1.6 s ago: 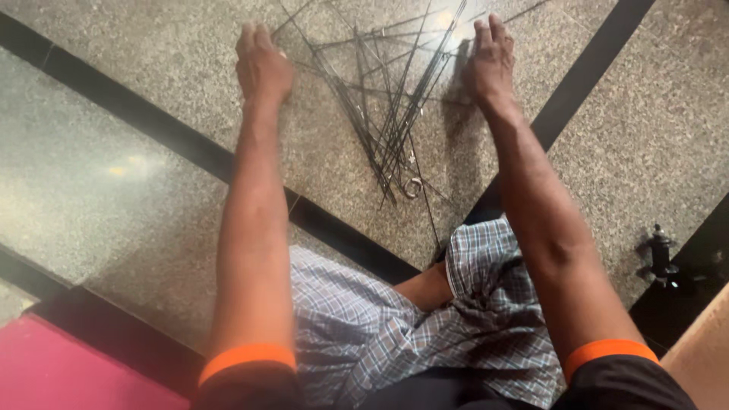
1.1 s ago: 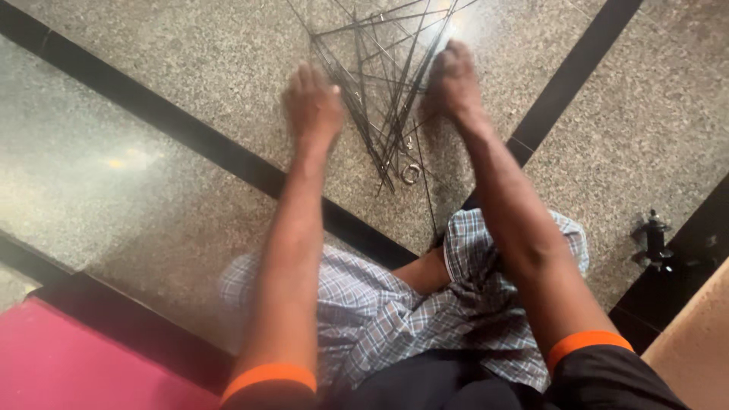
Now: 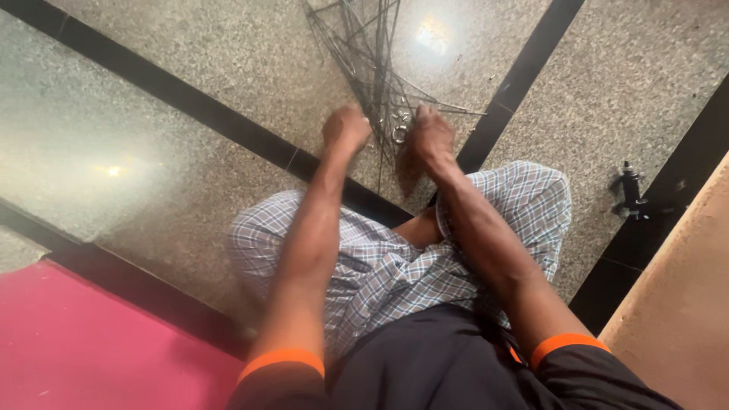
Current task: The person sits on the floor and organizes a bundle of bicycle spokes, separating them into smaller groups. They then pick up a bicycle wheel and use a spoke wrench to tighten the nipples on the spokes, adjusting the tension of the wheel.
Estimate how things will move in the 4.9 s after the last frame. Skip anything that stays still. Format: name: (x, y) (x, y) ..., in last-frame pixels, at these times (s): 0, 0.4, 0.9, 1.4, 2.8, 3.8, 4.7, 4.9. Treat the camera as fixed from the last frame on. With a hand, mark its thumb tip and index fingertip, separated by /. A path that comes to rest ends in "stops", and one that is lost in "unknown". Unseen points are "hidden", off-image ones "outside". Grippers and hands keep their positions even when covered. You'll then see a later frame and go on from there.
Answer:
bundle of black bicycle spokes: (376, 66) (369, 64) (376, 58) (364, 63) (355, 55) (380, 68) (442, 38) (425, 61)
left hand: (367, 120)/(357, 120) (372, 118)/(360, 117) (350, 93)/(339, 77) (351, 84)/(339, 75) (335, 90)/(330, 84) (347, 84)/(343, 79) (418, 79)/(410, 94) (412, 84)/(410, 97)
right hand: (416, 119)/(420, 115) (431, 107)/(425, 104) (358, 62)/(384, 46) outside (345, 56)/(355, 36) (369, 43)/(371, 43) (408, 26)/(410, 49) (397, 50)/(396, 63)

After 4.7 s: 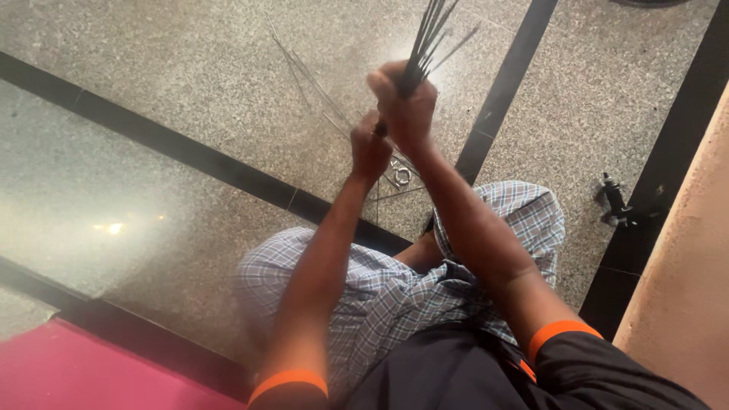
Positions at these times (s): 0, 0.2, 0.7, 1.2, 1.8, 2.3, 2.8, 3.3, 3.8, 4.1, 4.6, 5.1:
bundle of black bicycle spokes: (410, 77) (397, 99) (388, 112) (373, 122) (302, 121) (288, 125) (319, 126) (327, 135) (310, 121) (300, 120) (290, 129) (296, 133)
left hand: (394, 115)/(389, 128) (389, 120)/(389, 131) (391, 135)/(387, 136) (384, 126)/(383, 119) (303, 98)/(315, 95) (281, 105)/(296, 103) (323, 104)/(327, 113) (330, 110)/(330, 124) (302, 101)/(314, 100) (301, 98)/(301, 100) (282, 105)/(288, 111) (288, 111)/(296, 117)
right hand: (377, 71)/(381, 90) (369, 93)/(371, 104) (367, 102)/(371, 101) (350, 113)/(356, 109) (387, 154)/(388, 145) (381, 135)/(383, 136) (399, 112)/(391, 114) (398, 108)/(395, 116) (363, 110)/(365, 124) (385, 190)/(378, 185) (363, 117)/(349, 109) (307, 103)/(314, 90)

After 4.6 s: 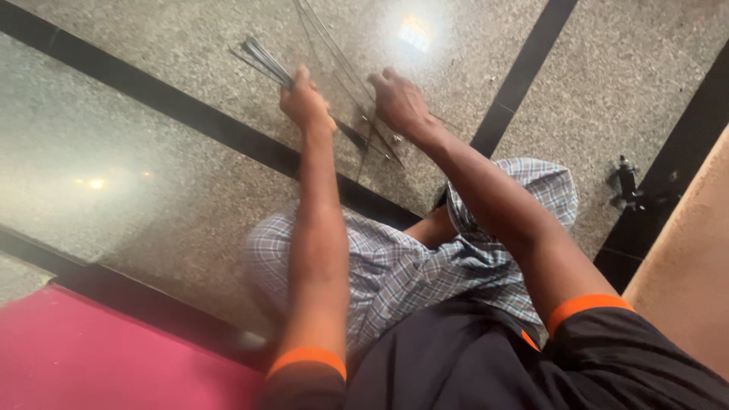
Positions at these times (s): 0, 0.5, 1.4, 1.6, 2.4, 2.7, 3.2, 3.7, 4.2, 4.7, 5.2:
bundle of black bicycle spokes: (308, 96) (313, 101) (318, 103) (320, 100) (293, 60) (317, 57) (312, 78) (307, 77) (365, 64) (353, 66) (360, 78)
left hand: (301, 68)/(306, 75) (306, 75)/(313, 83) (312, 76)/(315, 78) (317, 71)/(318, 75) (303, 47)/(312, 50) (329, 55)/(328, 41) (309, 48)/(318, 66) (292, 53)/(307, 51) (384, 44)/(383, 62) (377, 45)/(372, 48) (386, 59)/(382, 63)
right hand: (387, 89)/(372, 79) (326, 69)/(335, 55) (349, 96)/(355, 82) (354, 91)/(362, 81) (362, 96)/(363, 87) (357, 84)/(364, 86) (372, 64)/(359, 67) (352, 105)/(348, 97) (344, 77)/(346, 93) (356, 67)/(347, 74) (382, 50)/(387, 71)

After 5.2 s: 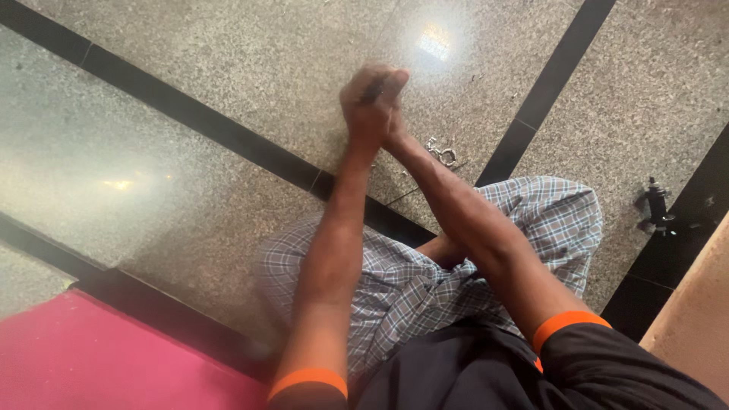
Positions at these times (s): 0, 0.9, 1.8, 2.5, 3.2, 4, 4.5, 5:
bundle of black bicycle spokes: (374, 91) (330, 88) (330, 91) (313, 89) (297, 81) (300, 87) (288, 86) (292, 95)
silver ring spoke wrench: (448, 157) (448, 157) (448, 157) (448, 157) (450, 143) (452, 129) hidden hidden
left hand: (401, 75)/(396, 79) (324, 58)/(341, 60) (330, 54)/(340, 63) (308, 51)/(321, 55) (289, 44)/(305, 45) (285, 49)/(300, 51) (270, 48)/(286, 51) (272, 55)/(288, 58)
right hand: (397, 61)/(401, 83) (397, 189)/(396, 178) (361, 86)/(356, 82) (391, 155)/(388, 154) (446, 122)/(451, 118) (450, 131)/(449, 120) (461, 108)/(461, 96) (367, 147)/(363, 129)

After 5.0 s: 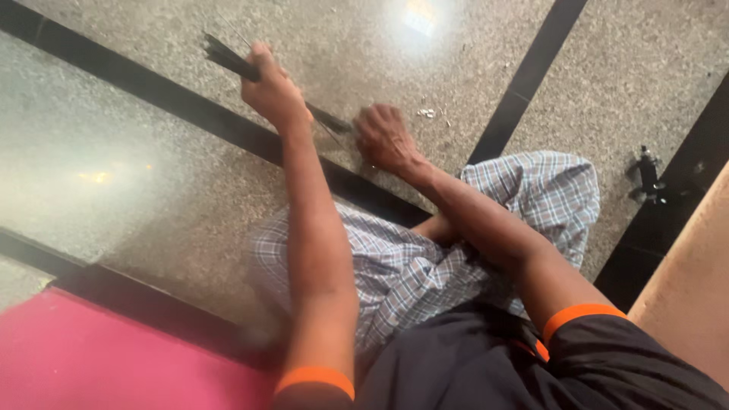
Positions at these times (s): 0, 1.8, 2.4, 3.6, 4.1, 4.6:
bundle of black bicycle spokes: (279, 89) (310, 92) (360, 123) (362, 136) (362, 130) (352, 127)
left hand: (255, 46)/(272, 48) (311, 52)/(317, 60) (378, 99)/(377, 108) (378, 106)/(378, 112) (375, 97)/(375, 102) (360, 93)/(358, 97)

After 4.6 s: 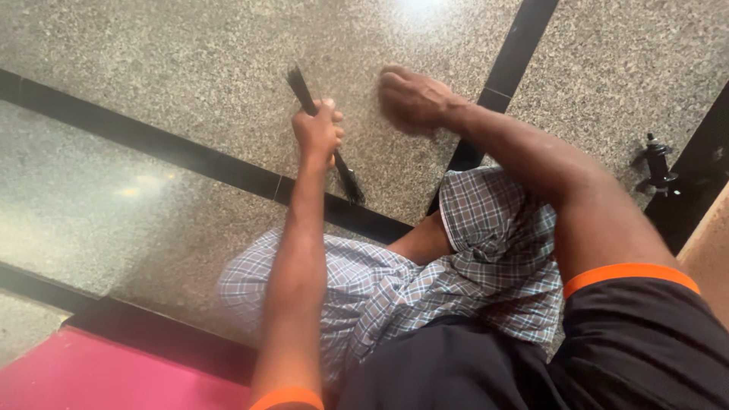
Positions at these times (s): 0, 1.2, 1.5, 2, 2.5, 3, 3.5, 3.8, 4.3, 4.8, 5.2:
bundle of black bicycle spokes: (326, 136) (341, 140) (349, 129) (340, 121) (348, 124) (381, 117) (458, 91) (424, 92) (352, 102) (378, 116) (375, 124)
small pile of silver spoke nipples: hidden (585, 71) hidden hidden hidden (608, 106) stops
left hand: (328, 101)/(328, 105) (351, 107)/(350, 111) (358, 94)/(357, 99) (346, 88)/(346, 93) (330, 94)/(340, 104) (369, 108)/(350, 91) outside outside (378, 371)/(395, 328) (343, 213)/(339, 175) (343, 109)/(333, 95)
right hand: (392, 98)/(393, 104) (522, 61)/(525, 57) (412, 79)/(406, 65) (472, 105)/(468, 113) (374, 173)/(365, 131) (382, 142)/(382, 148) (451, 91)/(444, 103) (415, 102)/(413, 114) (352, 116)/(354, 123) (372, 104)/(373, 112) (369, 133)/(367, 141)

